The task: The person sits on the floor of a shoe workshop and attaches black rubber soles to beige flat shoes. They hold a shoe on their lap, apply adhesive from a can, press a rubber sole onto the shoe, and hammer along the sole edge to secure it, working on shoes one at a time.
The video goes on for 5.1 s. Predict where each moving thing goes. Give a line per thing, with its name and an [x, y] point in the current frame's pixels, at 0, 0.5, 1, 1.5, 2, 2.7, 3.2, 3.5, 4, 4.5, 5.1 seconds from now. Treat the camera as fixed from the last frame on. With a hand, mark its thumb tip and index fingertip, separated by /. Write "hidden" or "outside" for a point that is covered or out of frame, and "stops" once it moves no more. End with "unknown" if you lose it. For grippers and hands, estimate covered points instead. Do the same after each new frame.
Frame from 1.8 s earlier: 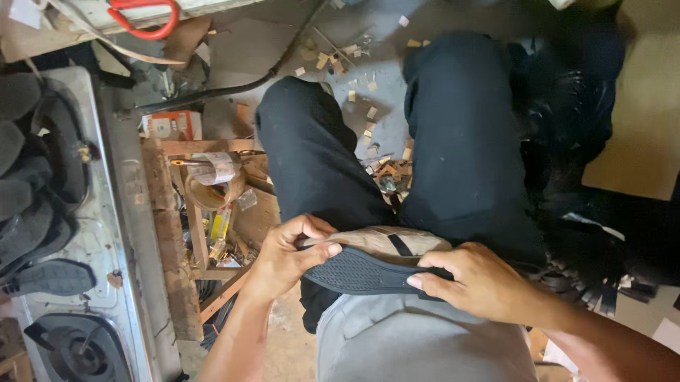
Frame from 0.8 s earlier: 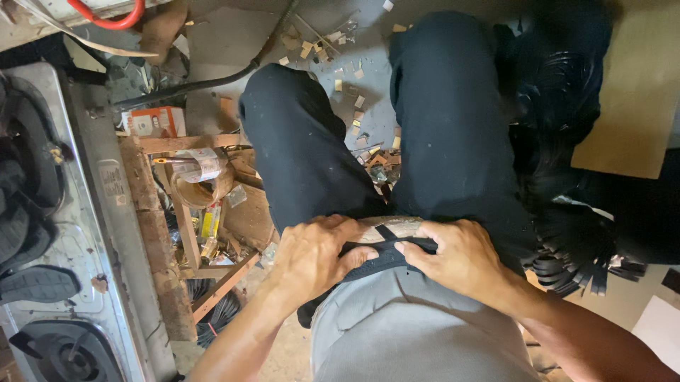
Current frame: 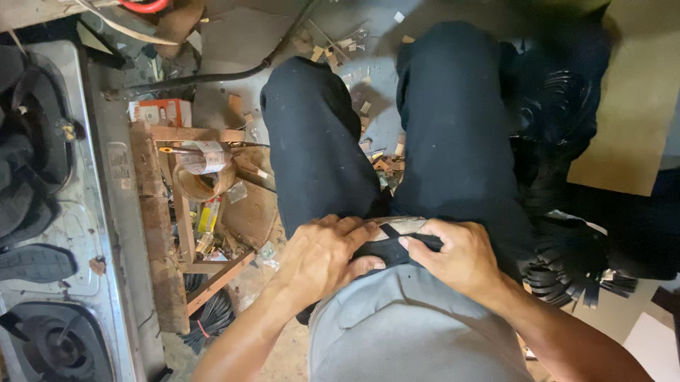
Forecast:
beige flat shoe on a last: [393, 228] [394, 128] [397, 106] [392, 99] [401, 131] [392, 156] [370, 204] [371, 210] [355, 212] [356, 217] [358, 221]
black rubber sole: [389, 250] [405, 167] [403, 167] [400, 154] [411, 181] [407, 199] [386, 235] [379, 236] [346, 244] [357, 245] [353, 251]
left hand: [382, 262]/[374, 228] [381, 201]/[360, 168] [394, 134]/[385, 115] [390, 120]/[374, 92] [420, 167]/[414, 95] [402, 190]/[387, 140] [382, 236]/[372, 198] [367, 247]/[363, 206] [351, 259]/[350, 222] [346, 250]/[347, 222] [352, 254]/[345, 230]
right hand: [404, 240]/[416, 235] [439, 162]/[450, 122] [431, 132]/[435, 110] [424, 128]/[426, 107] [442, 156]/[447, 135] [421, 202]/[431, 169] [388, 241]/[394, 215] [384, 248]/[393, 220] [367, 247]/[382, 240] [375, 252]/[388, 234] [377, 247]/[399, 235]

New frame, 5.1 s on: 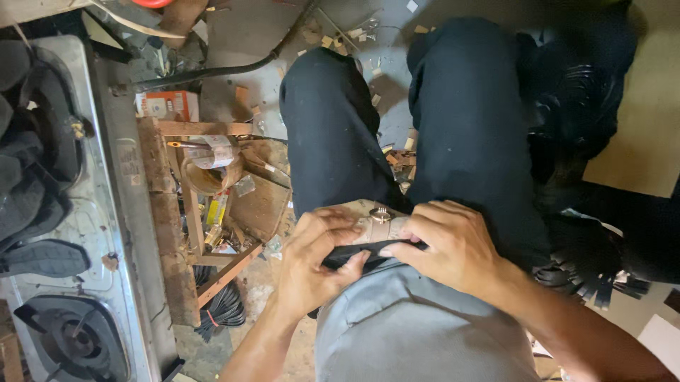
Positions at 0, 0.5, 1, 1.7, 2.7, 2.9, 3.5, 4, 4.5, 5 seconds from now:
beige flat shoe on a last: [370, 223] [369, 224] [388, 246] [417, 266] [410, 195] [399, 191] [403, 222] [400, 226] [407, 233] [414, 232]
black rubber sole: [363, 254] [363, 256] [394, 266] [420, 282] [369, 200] [384, 235] [407, 258] [394, 261] [422, 258] [418, 259]
left hand: [362, 256]/[357, 233] [356, 260]/[350, 236] [388, 280]/[379, 220] [410, 295]/[411, 252] [365, 191]/[336, 84] [379, 165]/[329, 79] [343, 211]/[337, 155] [388, 279]/[384, 234] [402, 277]/[400, 246] [387, 279]/[387, 243]
right hand: [388, 249]/[411, 238] [397, 243]/[413, 233] [420, 265]/[419, 238] [442, 280]/[448, 259] [422, 241]/[398, 177] [410, 238]/[423, 175] [428, 239]/[422, 176] [422, 261]/[423, 243] [424, 260]/[432, 242] [451, 254]/[447, 231]

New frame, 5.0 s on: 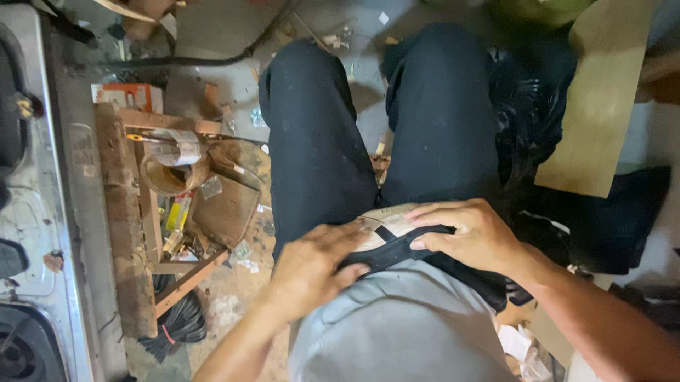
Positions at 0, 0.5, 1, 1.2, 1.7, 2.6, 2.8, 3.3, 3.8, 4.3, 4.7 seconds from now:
beige flat shoe on a last: [387, 225] [342, 228] [374, 228] [378, 226] [377, 219] [384, 214] [383, 207] [384, 208] [401, 185] [421, 277] [449, 281]
black rubber sole: [391, 250] [364, 207] [399, 211] [403, 217] [408, 221] [415, 210] [414, 206] [415, 199] [416, 184] [437, 275] [425, 227]
hammer with white wrapped handle: outside outside outside [505, 186] [478, 232] [478, 193] [471, 176] [474, 155] [512, 221] [554, 288] [570, 265]
left hand: [362, 270]/[362, 235] [292, 165]/[299, 116] [368, 130]/[376, 121] [371, 132]/[379, 121] [395, 141]/[387, 127] [396, 138]/[386, 126] [395, 133]/[388, 125] [415, 168]/[386, 130] [425, 223]/[416, 139] [420, 301]/[442, 243] [454, 311]/[474, 212]
right hand: [421, 246]/[417, 225] [411, 183]/[400, 158] outside [479, 185]/[465, 151] [431, 243]/[425, 231] [446, 205]/[440, 194] [440, 193]/[434, 182] [443, 167]/[436, 167] [456, 227]/[453, 193] [488, 298]/[474, 264] [493, 272]/[490, 236]

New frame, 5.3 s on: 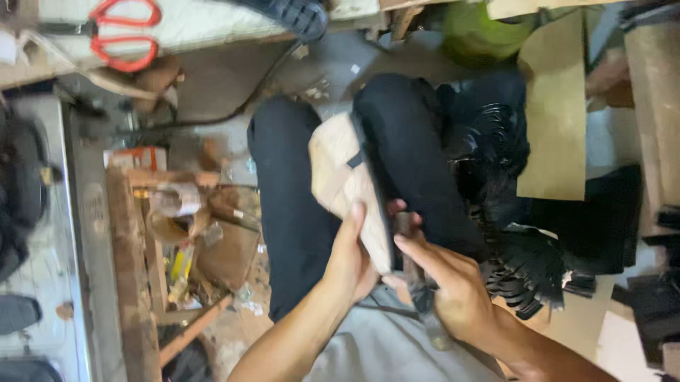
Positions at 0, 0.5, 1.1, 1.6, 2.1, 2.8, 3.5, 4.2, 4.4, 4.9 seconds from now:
beige flat shoe on a last: [348, 186] [350, 176] [353, 184] [353, 188] [363, 221] [356, 200] [331, 168] [352, 256] [361, 268] [339, 226]
black rubber sole: [376, 191] [376, 170] [379, 179] [380, 185] [390, 218] [381, 196] [355, 158] [375, 253] [382, 261] [375, 226]
hammer with white wrapped handle: [420, 284] [436, 266] [430, 199] [432, 155] [450, 210] [448, 179] [449, 188] [462, 275] [473, 276] [412, 234]
left hand: [356, 209]/[399, 212] [350, 198]/[384, 210] [355, 209]/[385, 215] [366, 217]/[379, 211] [356, 166]/[355, 146] [359, 158]/[357, 151] [332, 149]/[329, 142] [370, 294]/[355, 252] [380, 302]/[366, 267] [284, 266]/[296, 244]
right hand: [404, 281]/[412, 241] [390, 264]/[388, 238] [397, 193]/[401, 182] [394, 158]/[391, 157] [424, 207]/[410, 201] [416, 181]/[404, 176] [412, 199]/[399, 185] [421, 282]/[404, 251] [430, 289]/[408, 260] [360, 269]/[350, 187]

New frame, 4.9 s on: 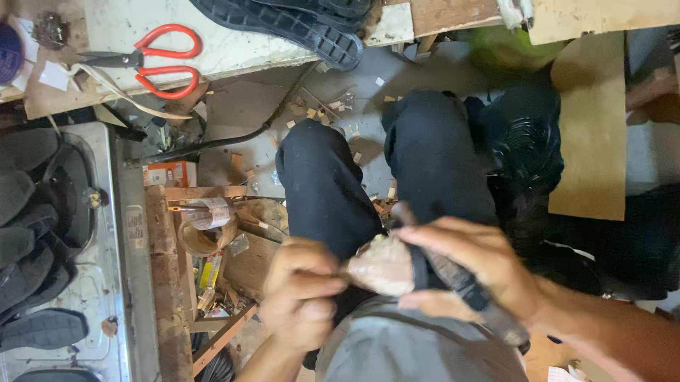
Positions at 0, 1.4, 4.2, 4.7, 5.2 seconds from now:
beige flat shoe on a last: [380, 265] [395, 223] hidden [370, 147] [382, 162]
black rubber sole: [419, 267] [422, 229] hidden [378, 132] [366, 148]
hammer with white wrapped handle: [459, 278] [495, 257] hidden [457, 136] [413, 155]
left hand: [326, 307]/[335, 280] [394, 244]/[406, 235] [304, 120]/[302, 101] [328, 146]/[320, 129] [327, 157]/[321, 143]
right hand: [403, 311]/[392, 226] [455, 265]/[447, 252] unknown

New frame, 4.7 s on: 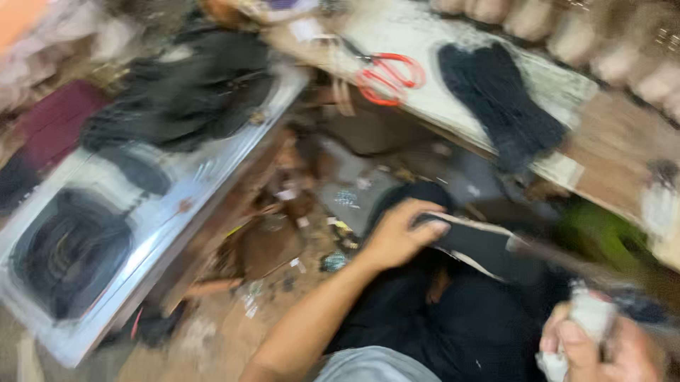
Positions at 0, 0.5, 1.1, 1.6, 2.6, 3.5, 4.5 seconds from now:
beige flat shoe on a last: [467, 255] [468, 272] [471, 273] [469, 271] [467, 280] [469, 287] [480, 279]
black rubber sole: [483, 249] [462, 253] [477, 258] [477, 257] [486, 268] [483, 272] [489, 262]
hammer with white wrapped handle: [582, 308] [509, 288] outside [504, 320] [495, 326] outside [522, 329]
left hand: [438, 230]/[436, 213] [430, 237]/[429, 223] [434, 231]/[430, 222] [441, 238]/[436, 220] [448, 282]/[470, 230] [448, 286]/[464, 237] [433, 271]/[471, 225]
right hand: [550, 305]/[542, 284] [492, 318]/[497, 310] outside [489, 331]/[498, 323] [486, 341]/[501, 329] [566, 376]/[582, 364] [493, 340]/[506, 323]

